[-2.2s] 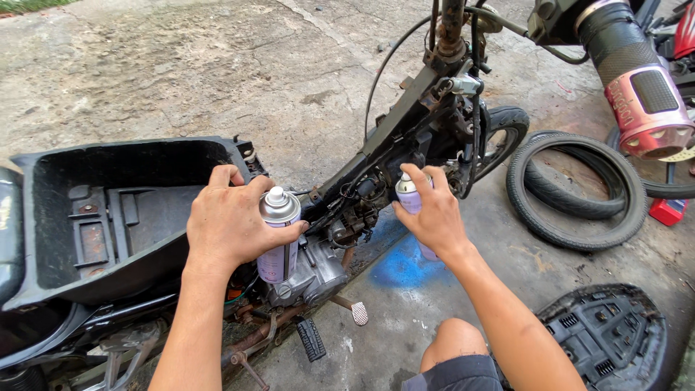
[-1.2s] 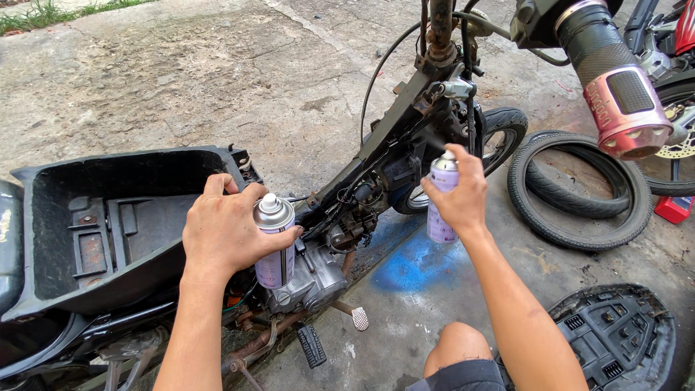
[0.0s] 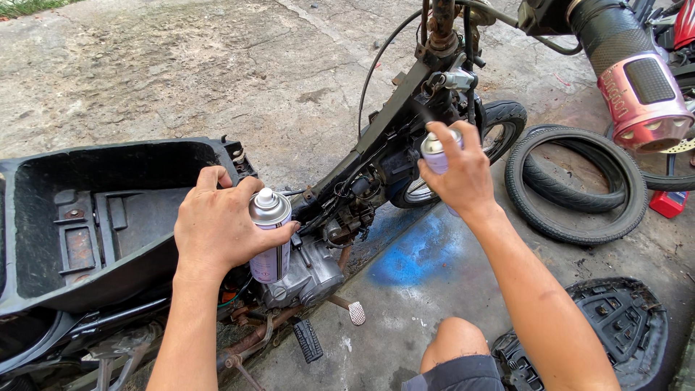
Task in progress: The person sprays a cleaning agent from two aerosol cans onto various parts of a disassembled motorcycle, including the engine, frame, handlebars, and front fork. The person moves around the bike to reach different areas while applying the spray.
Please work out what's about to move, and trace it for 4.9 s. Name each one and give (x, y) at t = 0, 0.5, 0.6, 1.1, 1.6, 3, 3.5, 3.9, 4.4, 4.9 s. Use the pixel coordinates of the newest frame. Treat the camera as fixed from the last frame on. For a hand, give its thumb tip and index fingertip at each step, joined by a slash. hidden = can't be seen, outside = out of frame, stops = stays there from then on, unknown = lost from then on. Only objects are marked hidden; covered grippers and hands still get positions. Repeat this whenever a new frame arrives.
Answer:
lavender aerosol can: (439, 157) (425, 181) (429, 160) (421, 154) (418, 202) (364, 242) (378, 249) (373, 244) (372, 249) (389, 258)
right hand: (424, 163)/(429, 124) (402, 171)/(404, 126) (406, 149)/(411, 106) (400, 146)/(403, 97) (406, 184)/(425, 148) (354, 248)/(349, 230) (357, 252)/(344, 235) (366, 254)/(361, 231) (367, 261)/(353, 238) (367, 258)/(349, 246)

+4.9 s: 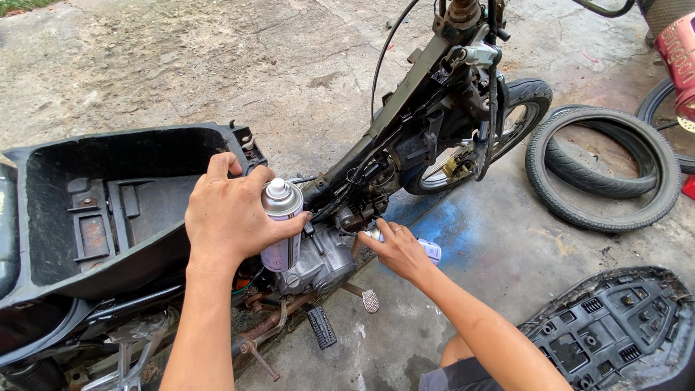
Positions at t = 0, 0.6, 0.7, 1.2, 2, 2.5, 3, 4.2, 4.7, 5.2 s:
lavender aerosol can: (404, 245) (396, 256) (396, 256) (402, 241) (405, 242) (442, 217) (443, 216) (451, 190) (439, 207) (426, 214)
right hand: (382, 246)/(363, 233) (379, 255)/(373, 223) (377, 254)/(372, 223) (383, 237)/(378, 204) (387, 239)/(387, 202) (411, 203)/(395, 192) (411, 210)/(397, 191) (436, 195)/(441, 173) (427, 210)/(433, 190) (416, 220)/(418, 198)

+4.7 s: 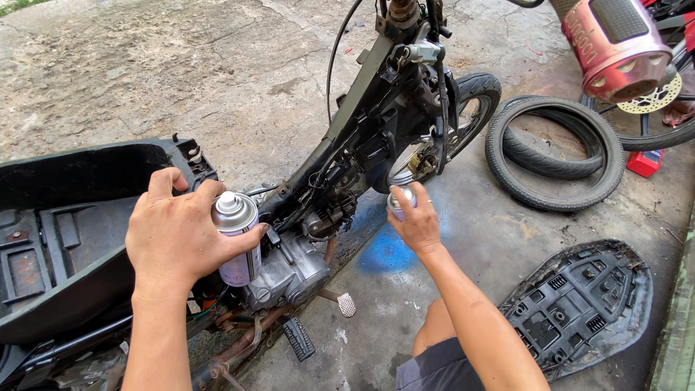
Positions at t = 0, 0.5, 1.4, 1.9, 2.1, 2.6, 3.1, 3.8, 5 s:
lavender aerosol can: (402, 203) (391, 211) (418, 176) (439, 183) (437, 193) (432, 131) (429, 148) (446, 139) (418, 106)
right hand: (391, 207)/(394, 187) (382, 218)/(381, 197) (405, 187)/(406, 153) (418, 174)/(427, 140) (416, 189)/(413, 154) (410, 138)/(425, 107) (413, 125)/(438, 93) (425, 117)/(457, 79) (387, 91)/(404, 40)

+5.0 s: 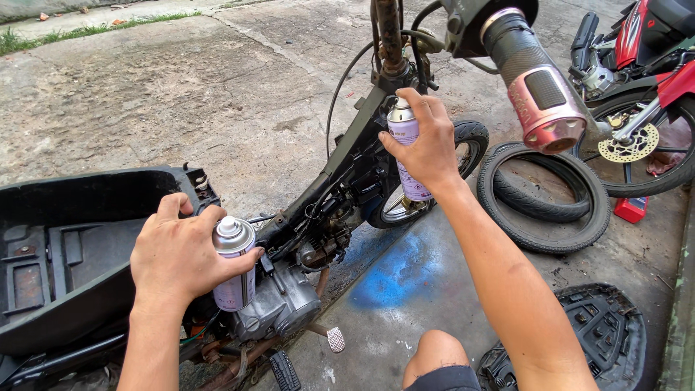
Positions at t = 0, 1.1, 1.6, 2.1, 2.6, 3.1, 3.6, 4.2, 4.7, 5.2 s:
lavender aerosol can: (233, 267) (235, 267) (233, 267) (233, 267) (235, 266) (235, 264) (252, 231) (558, 161) (514, 198) (579, 130)
lavender aerosol can: (409, 150) (421, 119) (412, 103) (429, 138) (430, 140) (424, 145) (478, 239) outside outside outside
left hand: (260, 256)/(223, 221) (263, 255)/(224, 222) (261, 253)/(225, 221) (261, 253)/(225, 220) (262, 252)/(227, 220) (261, 248)/(226, 217) (264, 219)/(239, 196) (667, 193)/(529, 113) (580, 238)/(498, 150) (693, 152)/(568, 101)
right hand: (382, 135)/(398, 94) (399, 125)/(410, 94) (386, 111)/(398, 75) (390, 130)/(377, 107) (413, 113)/(453, 79) (407, 121)/(442, 88) (455, 230)/(461, 192) outside outside outside

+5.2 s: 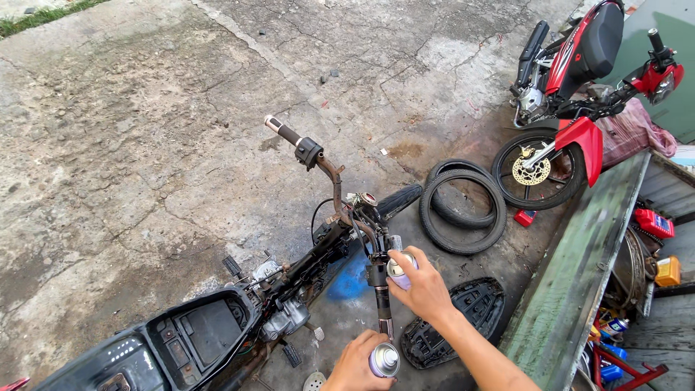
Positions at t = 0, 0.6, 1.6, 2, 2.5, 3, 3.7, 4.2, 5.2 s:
lavender aerosol can: (383, 362) (385, 366) (391, 328) (408, 323) (463, 264) (444, 255) (316, 305) (299, 325) (300, 328)
lavender aerosol can: (403, 269) (411, 289) (414, 235) (406, 218) (428, 198) (484, 211) (367, 240) (376, 243) (344, 262)
motorcycle handlebar with pink-tipped grips: (351, 220) (351, 220) (349, 221) (341, 218) (341, 213) stops
left hand: (393, 381)/(390, 339) (392, 387)/(392, 344) (406, 329)/(392, 316) (424, 318)/(400, 310) (482, 262)/(464, 245) (459, 261)/(449, 239) (333, 310)/(317, 289) (315, 333)/(300, 308) (317, 334)/(301, 310)
right hand: (391, 281)/(392, 254) (392, 292)/(374, 262) (405, 249)/(386, 231) (393, 235)/(376, 219) (421, 214)/(407, 187) (462, 216)/(494, 175) (353, 238)/(373, 225) (365, 234)/(387, 224) (333, 266)/(334, 240)

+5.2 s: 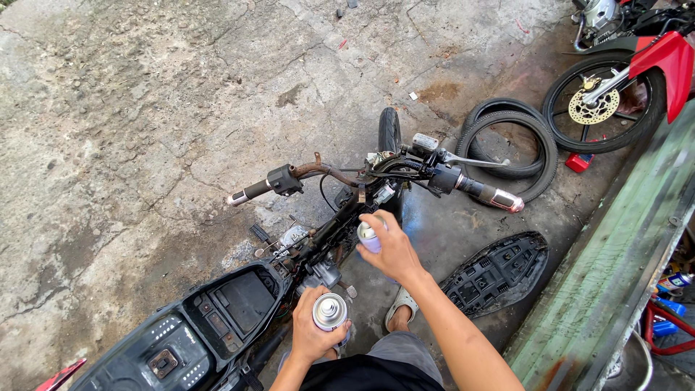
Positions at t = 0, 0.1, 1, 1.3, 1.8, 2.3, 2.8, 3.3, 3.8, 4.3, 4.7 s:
lavender aerosol can: (330, 315) (329, 315) (316, 317) (313, 315) (307, 305) (300, 313) (298, 315) (299, 318) (313, 308) (484, 220) hidden
lavender aerosol can: (374, 242) (377, 243) (393, 229) (372, 223) (370, 213) (368, 221) (329, 210) (328, 216) (345, 180) (496, 93) (479, 107)
left hand: (348, 321)/(330, 296) (347, 321)/(329, 293) (333, 320)/(314, 296) (330, 319)/(309, 295) (325, 308)/(305, 286) (318, 315)/(298, 295) (314, 317)/(294, 297) (315, 319)/(295, 298) (331, 313)/(312, 291) (505, 223)/(491, 214) (508, 221)/(500, 222)
right hand: (361, 246)/(361, 219) (361, 243)/(365, 213) (374, 225)/(375, 191) (353, 221)/(347, 189) (352, 212)/(348, 178) (354, 231)/(335, 210) (320, 220)/(316, 194) (311, 206)/(319, 176) (318, 170)/(326, 128) (480, 87)/(480, 39) (460, 104)/(448, 67)

